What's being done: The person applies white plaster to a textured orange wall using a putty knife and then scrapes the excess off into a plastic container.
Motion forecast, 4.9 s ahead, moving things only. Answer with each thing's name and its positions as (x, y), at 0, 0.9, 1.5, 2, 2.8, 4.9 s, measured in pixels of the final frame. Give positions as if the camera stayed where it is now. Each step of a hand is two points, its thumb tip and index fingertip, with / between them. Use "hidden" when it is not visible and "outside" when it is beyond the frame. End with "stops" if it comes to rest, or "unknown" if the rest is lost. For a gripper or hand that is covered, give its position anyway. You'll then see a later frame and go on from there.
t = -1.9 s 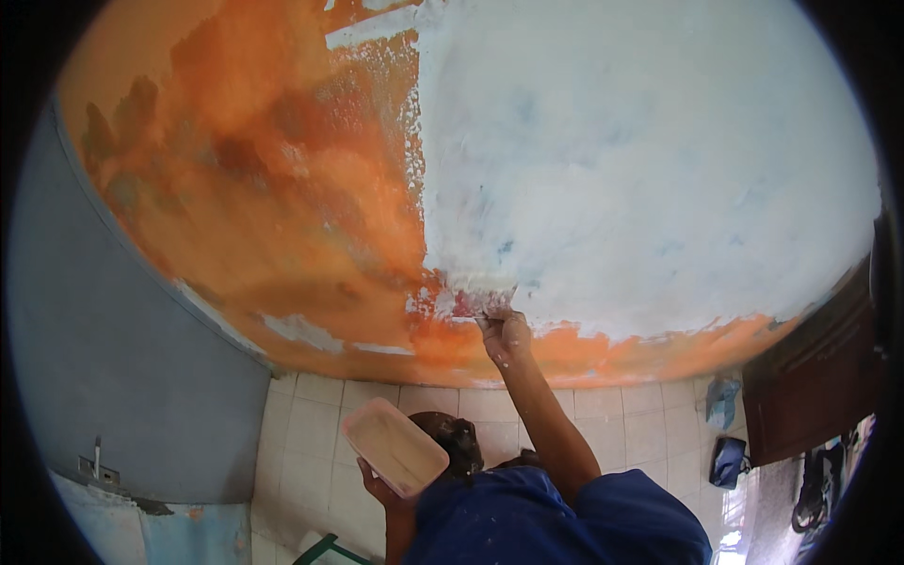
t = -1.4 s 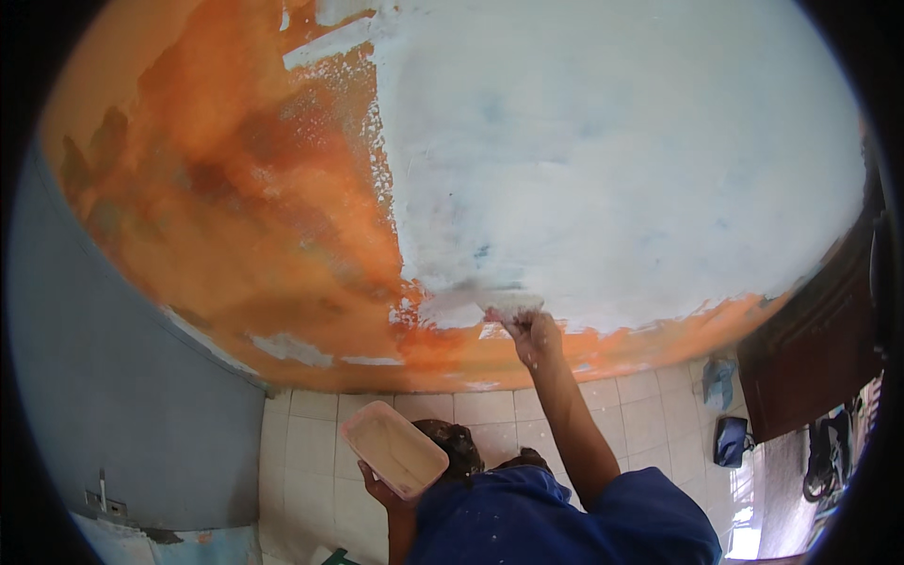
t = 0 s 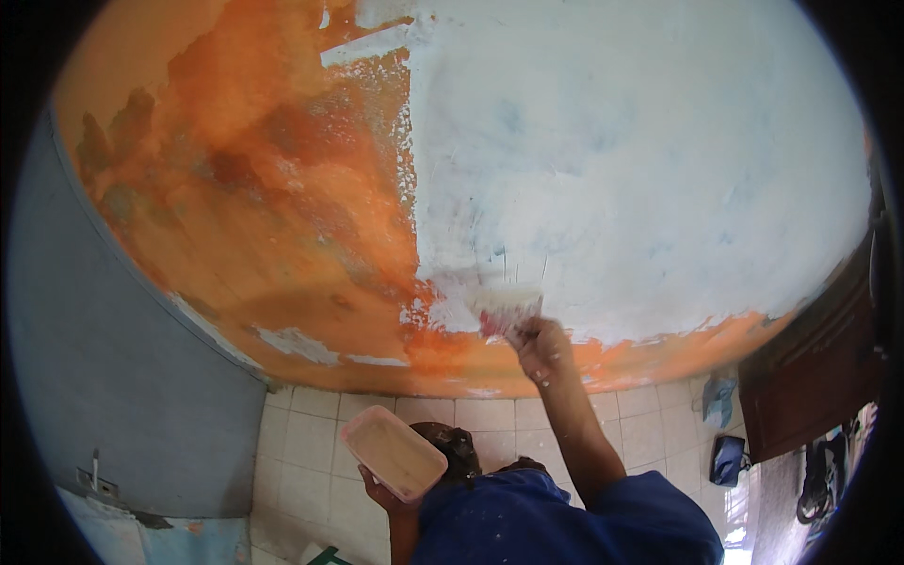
red putty knife: (507, 314) (506, 320) (498, 320) (510, 256) (553, 225) (541, 298)
right hand: (522, 325)/(517, 316) (519, 325)/(512, 319) (514, 322)/(509, 318) (527, 260)/(525, 262) (581, 243)/(567, 236) (549, 303)/(550, 298)

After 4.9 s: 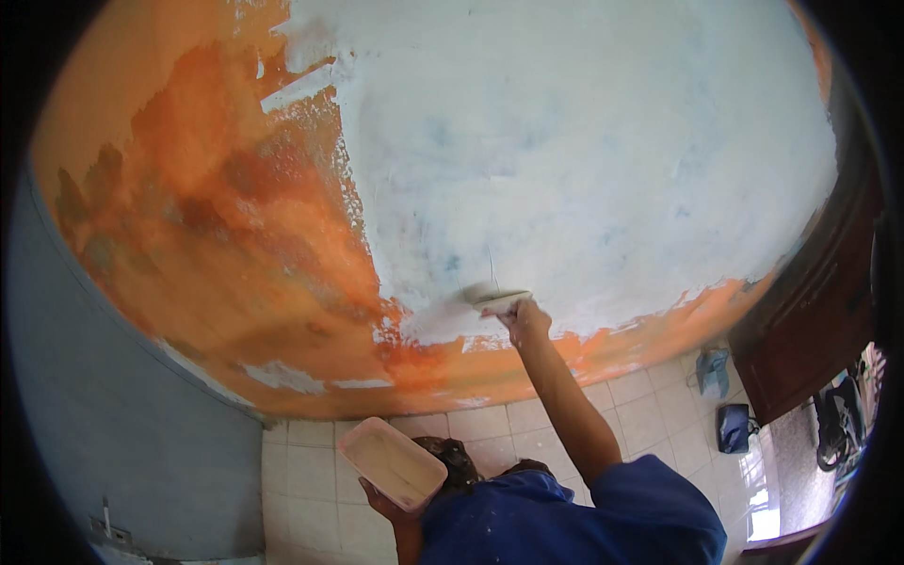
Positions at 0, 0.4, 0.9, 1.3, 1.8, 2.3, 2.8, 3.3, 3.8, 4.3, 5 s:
red putty knife: (503, 302) (511, 170) (469, 297) (465, 234) (467, 287) (512, 291) (477, 240) (494, 332) (541, 291) (482, 251) (474, 280)
pink rectangular plastic container: (393, 463) (378, 473) (390, 465) (388, 467) (386, 469) (384, 472) (380, 470) (379, 471) (395, 464) (391, 467) (385, 484)
right hand: (511, 306)/(512, 301) (553, 197)/(537, 189) (484, 292)/(480, 295) (498, 259)/(485, 257) (482, 282)/(479, 282) (522, 300)/(516, 303) (497, 232)/(487, 237) (520, 341)/(510, 332) (549, 319)/(546, 303) (479, 281)/(468, 265) (469, 308)/(457, 292)

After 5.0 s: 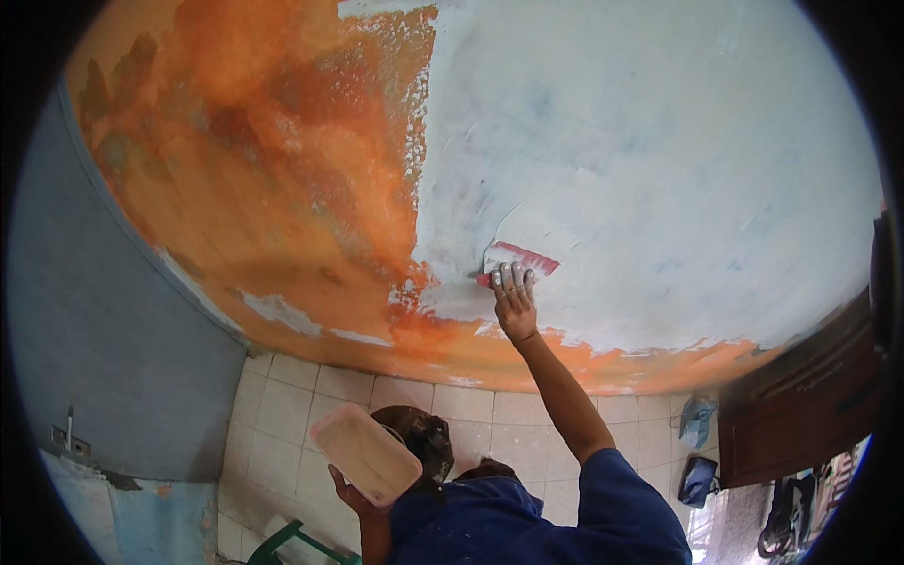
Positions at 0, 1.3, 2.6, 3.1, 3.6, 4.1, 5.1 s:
red putty knife: (517, 266) (504, 303) (528, 275) (547, 261) (517, 307) (500, 317) (531, 237)
right hand: (504, 293)/(497, 272) (502, 333)/(491, 314) (521, 307)/(510, 286) (535, 299)/(527, 278) (522, 336)/(507, 320) (505, 342)/(491, 324) (529, 281)/(515, 253)

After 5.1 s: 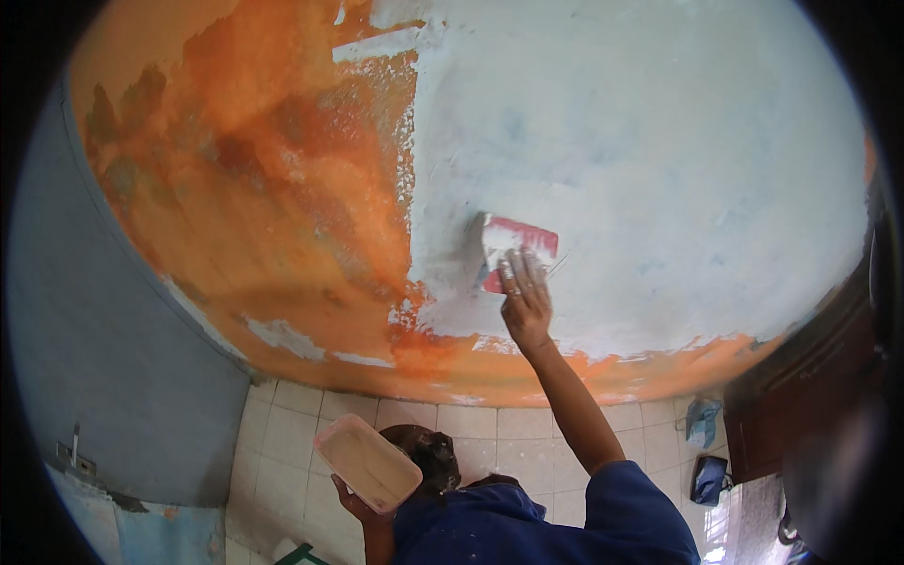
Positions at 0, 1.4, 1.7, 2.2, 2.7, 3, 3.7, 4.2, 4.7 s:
red putty knife: (517, 250) (490, 270) (478, 337) (508, 323) (491, 272) (463, 342) (482, 303) (499, 353) (496, 285)
right hand: (518, 292)/(502, 266) (490, 311)/(474, 288) (482, 362)/(469, 344) (517, 350)/(502, 335) (491, 313)/(473, 291) (475, 363)/(457, 348) (492, 339)/(475, 319) (505, 375)/(490, 361) (496, 325)/(480, 303)

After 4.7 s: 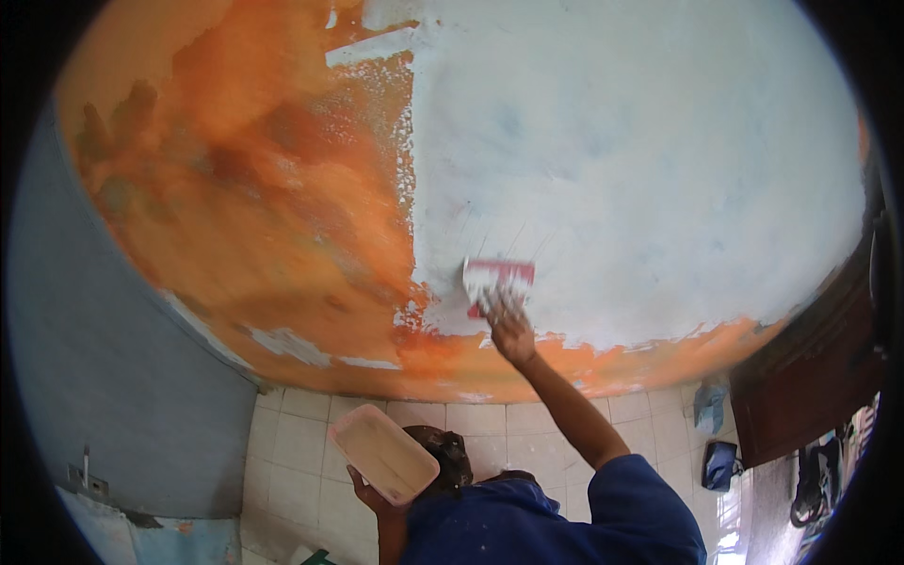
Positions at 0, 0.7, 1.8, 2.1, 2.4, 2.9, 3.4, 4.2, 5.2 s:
red putty knife: (497, 282) (513, 347) (516, 345) (534, 371) (550, 364) (565, 334) (551, 347) (541, 337) (543, 375)
pink rectangular plastic container: (383, 453) (384, 450) (386, 445) (393, 443) (413, 437) (448, 443) (453, 446) (456, 450) (455, 456)
left hand: (347, 470)/(366, 445) (364, 465)/(369, 441) (356, 457)/(372, 435) (365, 455)/(375, 437) (383, 452)/(392, 432) (424, 457)/(432, 433) (431, 465)/(429, 442) (436, 465)/(432, 443) (436, 476)/(433, 452)
right hand: (500, 323)/(483, 302) (517, 358)/(519, 346) (515, 351)/(515, 341) (531, 373)/(534, 362) (546, 364)/(548, 357) (565, 339)/(562, 329) (550, 349)/(547, 337) (545, 331)/(540, 323) (546, 370)/(540, 362)

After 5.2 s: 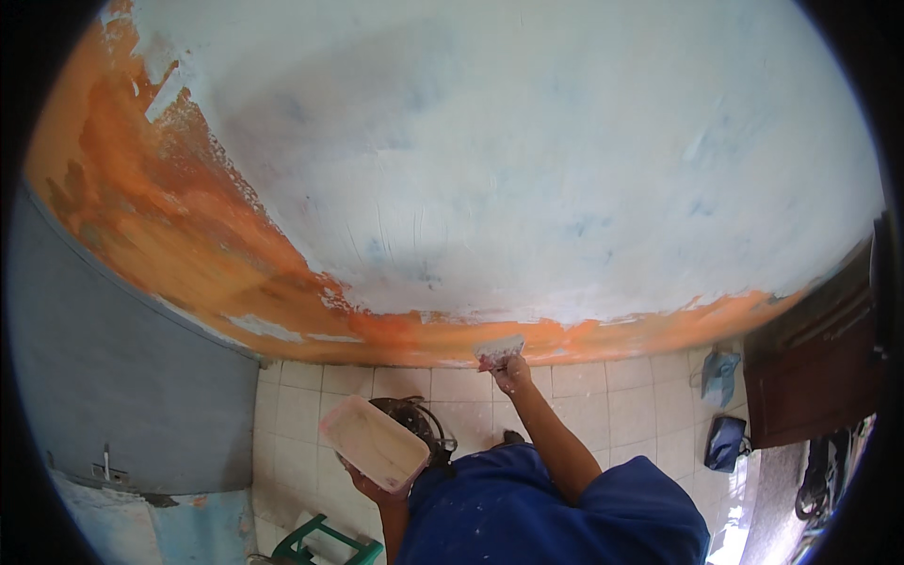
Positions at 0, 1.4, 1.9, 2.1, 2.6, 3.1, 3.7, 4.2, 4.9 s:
red putty knife: (499, 352) (542, 348) (529, 342) (529, 357) (525, 340) (522, 316) (535, 327) (535, 341) (521, 344)
pink rectangular plastic container: (374, 442) (384, 435) (384, 438) (385, 438) (384, 442) (379, 453) (397, 444) stops
left hand: (351, 461)/(355, 436) (371, 450)/(366, 426) (360, 451)/(367, 428) (363, 453)/(367, 427) (396, 461)/(366, 434) (405, 467)/(364, 440) (420, 461)/(382, 432) (436, 470)/(369, 448) (401, 469)/(376, 439)
right hand: (500, 347)/(496, 337) (545, 353)/(540, 338) (532, 353)/(528, 335) (533, 353)/(524, 345) (528, 347)/(523, 335) (528, 314)/(523, 306) (534, 330)/(530, 318) (522, 341)/(521, 330) (514, 340)/(509, 331)

